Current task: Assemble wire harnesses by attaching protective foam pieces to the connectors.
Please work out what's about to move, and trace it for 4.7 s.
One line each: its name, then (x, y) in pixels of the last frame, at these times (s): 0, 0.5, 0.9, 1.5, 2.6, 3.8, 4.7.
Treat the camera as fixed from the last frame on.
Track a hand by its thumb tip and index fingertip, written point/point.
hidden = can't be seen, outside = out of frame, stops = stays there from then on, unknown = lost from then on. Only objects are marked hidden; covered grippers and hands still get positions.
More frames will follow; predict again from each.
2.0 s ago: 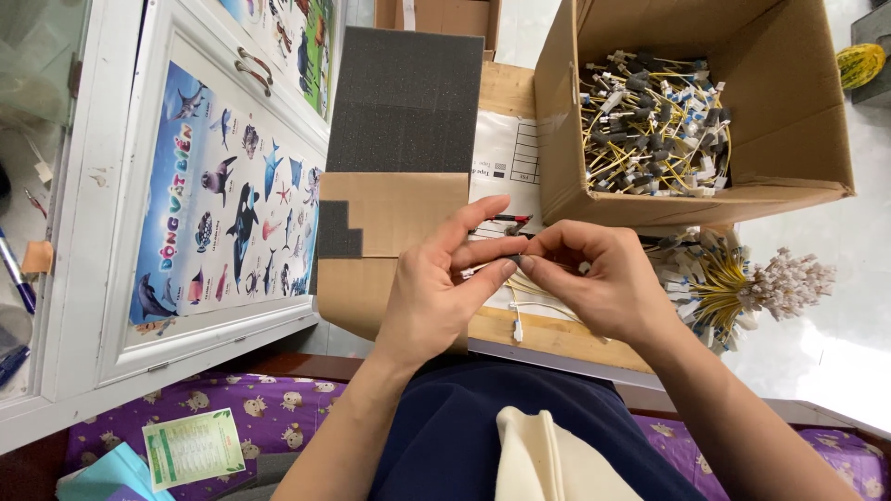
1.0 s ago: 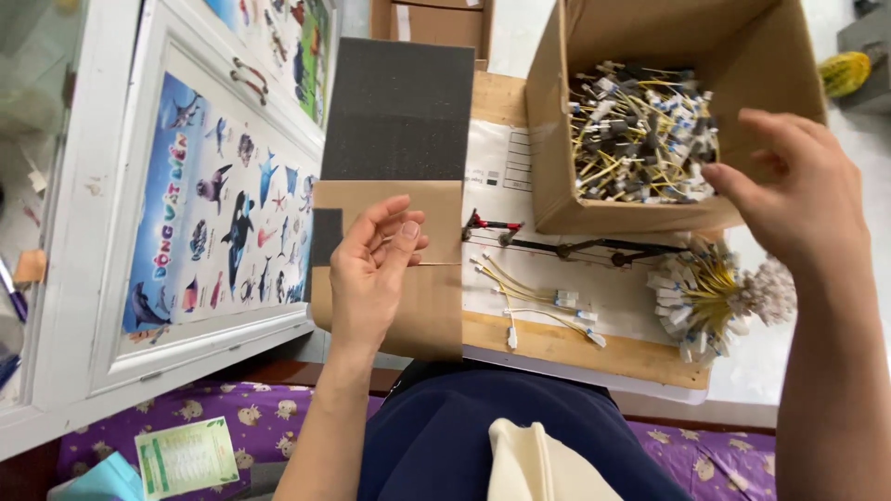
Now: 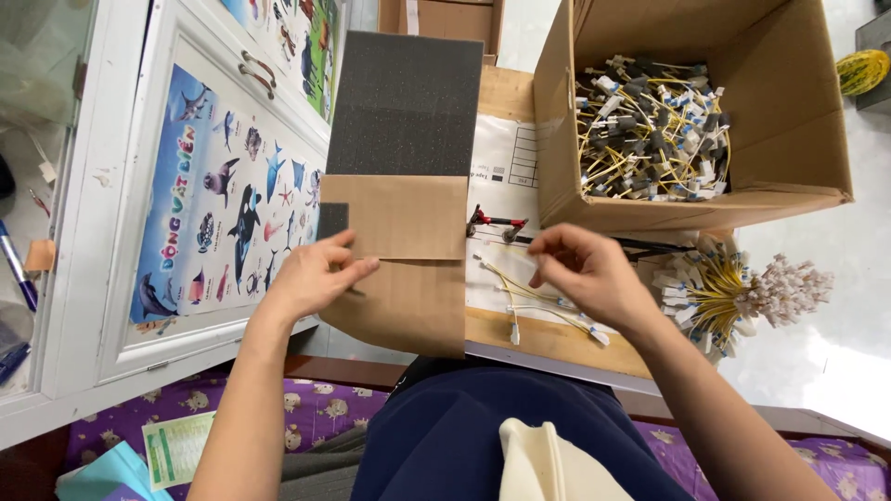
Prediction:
yellow wire harness: (540, 255) (506, 227) (485, 207) (512, 218) (521, 220) (508, 248) hidden
small gray foam piece: (348, 259) (379, 261) (409, 256) (463, 244) (500, 235) (495, 247) hidden
left hand: (371, 265)/(350, 276) (379, 278)/(371, 268) (405, 263)/(401, 255) (451, 257)/(451, 245) (492, 248)/(489, 241) (487, 244)/(490, 205) (352, 219)/(355, 188)
right hand: (538, 264)/(533, 258) (512, 228)/(507, 222) (492, 211)/(485, 205) (512, 224)/(515, 214) (516, 229)/(509, 207) (526, 257)/(524, 252) (655, 149)/(662, 128)

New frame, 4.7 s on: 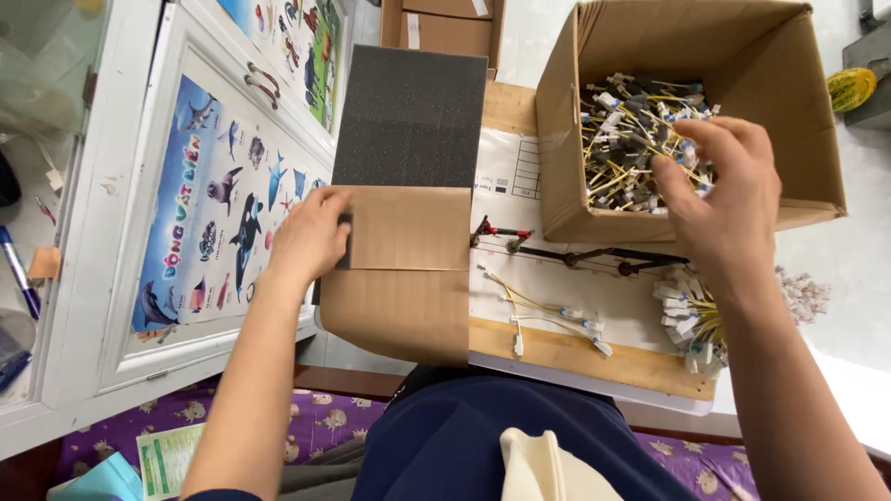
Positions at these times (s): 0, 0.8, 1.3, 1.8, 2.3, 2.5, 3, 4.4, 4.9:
yellow wire harness: (530, 303) (537, 288) (513, 323) (510, 309) (513, 233) (519, 236) (516, 239) (505, 285) (521, 274)
small gray foam piece: (343, 224) (337, 226) (351, 222) (358, 250) (432, 264) (489, 264) (502, 248) (492, 275) (513, 259)
left hand: (354, 227)/(358, 196) (354, 237)/(327, 216) (349, 228)/(336, 218) (352, 268)/(352, 254) (425, 278)/(423, 265) (476, 277)/(473, 266) (494, 255)/(490, 251) (500, 280)/(504, 259) (471, 251)/(494, 231)
right hand: (658, 163)/(665, 141) (533, 291)/(537, 286) (548, 271)/(534, 262) (516, 325)/(508, 315) (512, 242)/(514, 231) (521, 244)/(523, 229) (520, 245)/(517, 235) (515, 273)/(512, 267) (531, 283)/(528, 269)

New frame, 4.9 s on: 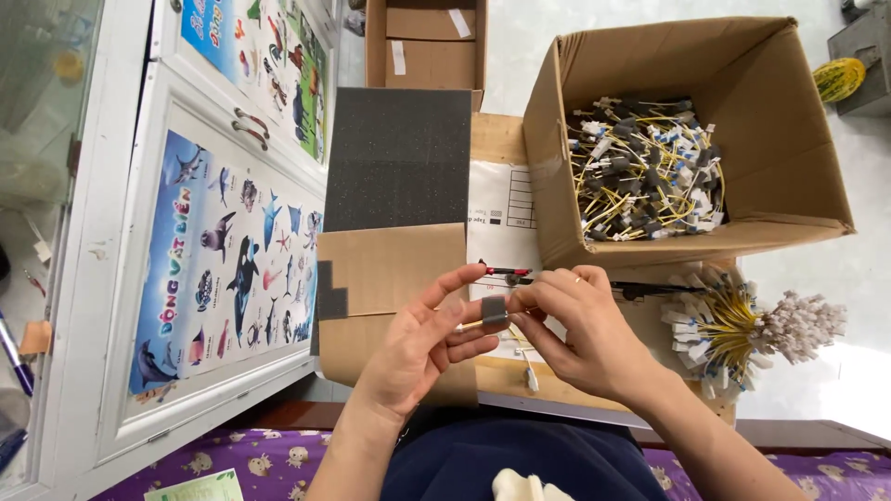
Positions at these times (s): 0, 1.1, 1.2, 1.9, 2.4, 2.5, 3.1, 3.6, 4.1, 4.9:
yellow wire harness: (508, 315) (612, 184) hidden hidden hidden hidden hidden hidden hidden hidden
yellow wire harness: (525, 355) (525, 355) (525, 355) (508, 333) (493, 280) (498, 279) (508, 278) (509, 277) (509, 282) (503, 320)
small gray foam piece: (334, 303) (334, 303) (334, 303) (356, 322) (414, 320) (432, 330) (497, 291) (499, 283) (494, 285) (491, 313)
left hand: (456, 297)/(479, 272) (362, 286)/(364, 252) (338, 304)/(343, 268) (353, 333)/(343, 329) (402, 333)/(397, 298) (421, 335)/(420, 312) (488, 302)/(485, 295) (491, 295)/(491, 290) (467, 280)/(502, 293) (439, 274)/(483, 257)
right hand: (519, 324)/(515, 311) (597, 203)/(593, 194) (608, 196)/(610, 175) (506, 318)/(509, 315) (504, 276)/(499, 266) (507, 277)/(504, 268) (518, 281)/(514, 269) (516, 278)/(511, 268) (511, 276)/(515, 267) (523, 326)/(513, 305)

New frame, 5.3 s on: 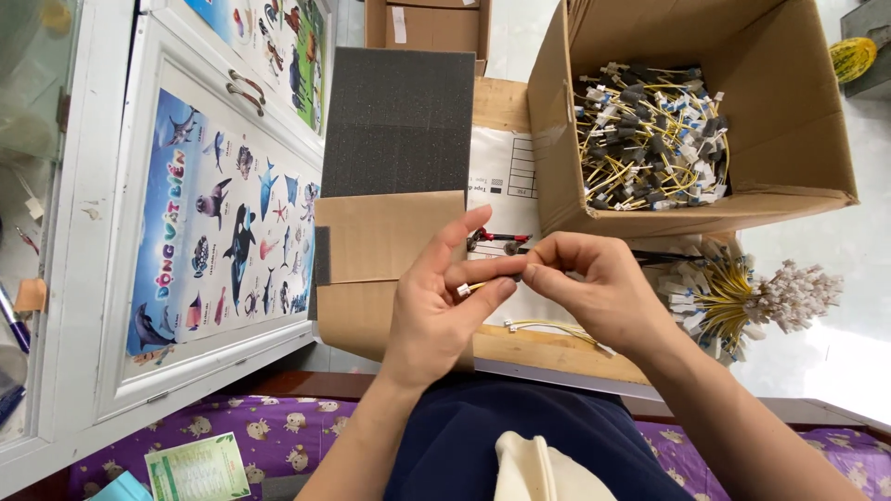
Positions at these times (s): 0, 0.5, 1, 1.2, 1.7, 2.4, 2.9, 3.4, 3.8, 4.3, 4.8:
yellow wire harness: (557, 327) (557, 327) (551, 323) (557, 299) (492, 243) (496, 243) (506, 243) (512, 256) (510, 274) (503, 280) (510, 296)
yellow wire harness: (565, 331) (565, 331) (560, 324) (564, 310) (517, 249) (515, 260) (537, 244) (548, 242) (577, 262) (570, 298) (571, 268)
small gray foam piece: (322, 241) (321, 249) (321, 254) (305, 228) (375, 240) (434, 266) (497, 254) (502, 251) (499, 251) (491, 264) (503, 292)
left hand: (509, 291)/(488, 213) (319, 258)/(322, 220) (327, 260)/(305, 244) (326, 255)/(291, 235) (371, 250)/(356, 251) (431, 277)/(418, 267) (486, 263)/(485, 258) (498, 249)/(494, 254) (417, 229)/(511, 251) (454, 249)/(485, 230) (510, 303)/(487, 233)
right hand: (528, 270)/(527, 277) (583, 239)/(585, 224) (548, 328)/(551, 315) (549, 309)/(550, 300) (495, 240)/(497, 231) (502, 251)/(502, 239) (514, 249)/(514, 236) (520, 250)/(521, 238) (528, 267)/(528, 263) (521, 284)/(520, 272) (526, 277)/(530, 289)

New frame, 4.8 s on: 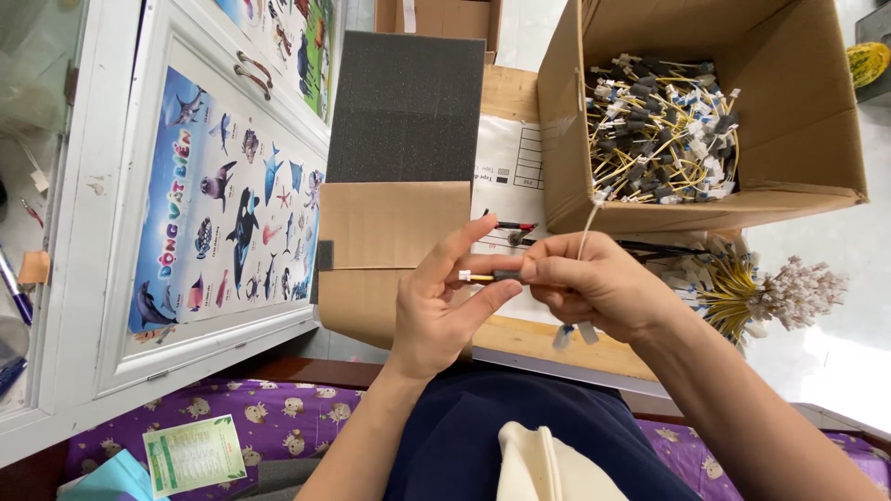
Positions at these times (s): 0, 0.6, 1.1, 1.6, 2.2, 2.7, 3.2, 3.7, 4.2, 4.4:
yellow wire harness: (518, 277) (697, 136) hidden hidden hidden hidden hidden hidden hidden hidden
yellow wire harness: (579, 253) (722, 132) (539, 204) (512, 223) (522, 225) (521, 225) (521, 226) (521, 229) (527, 210) (521, 222)
small gray foam piece: (324, 255) (324, 255) (326, 267) (392, 245) (512, 238) (513, 237) (515, 238) (520, 237) (514, 218) (512, 230)
left hand: (514, 291)/(494, 218) (316, 250)/(316, 217) (332, 274)/(317, 268) (393, 266)/(379, 255) (502, 252)/(495, 248) (503, 250)/(498, 246) (505, 253)/(501, 248) (508, 228)/(513, 247) (446, 181)/(534, 213) (446, 166)/(531, 200)
right hand: (531, 266)/(534, 278) (706, 130)/(711, 137) (541, 219)/(525, 192) (518, 232)/(506, 212) (528, 233)/(523, 223) (529, 234)/(523, 223) (529, 234)/(525, 224) (528, 238)/(522, 229) (539, 213)/(540, 211) (538, 224)/(539, 214)

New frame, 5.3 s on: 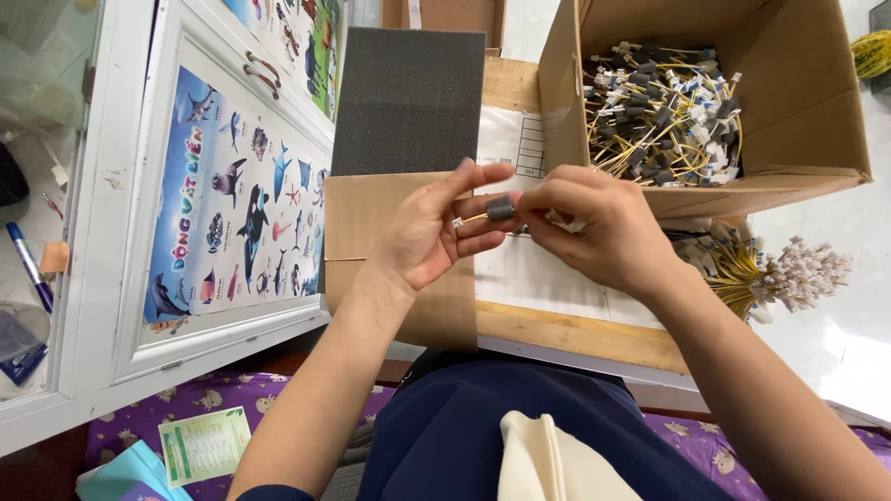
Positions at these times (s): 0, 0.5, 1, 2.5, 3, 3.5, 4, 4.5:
brown backing paper: (397, 257) (397, 257) (396, 255) (202, 446) (138, 426) (139, 423) hidden hidden
large dark gray foam sheet: (408, 102) (408, 102) (408, 102) (414, 156) (415, 161) (398, 196) (324, 196) (383, 231)
left hand: (466, 164)/(506, 168) (506, 228)/(500, 156) (338, 225)/(319, 227) (185, 393)/(181, 396) (208, 323)/(205, 318) (353, 143)/(354, 103) (230, 245)/(214, 157) (302, 254)/(288, 189)
right hand: (529, 219)/(523, 204) (523, 209)/(521, 215) (604, 147)/(621, 115) (468, 253)/(454, 214) (467, 260)/(451, 223) (450, 276)/(438, 235) (449, 195)/(432, 208) (441, 227)/(449, 220)

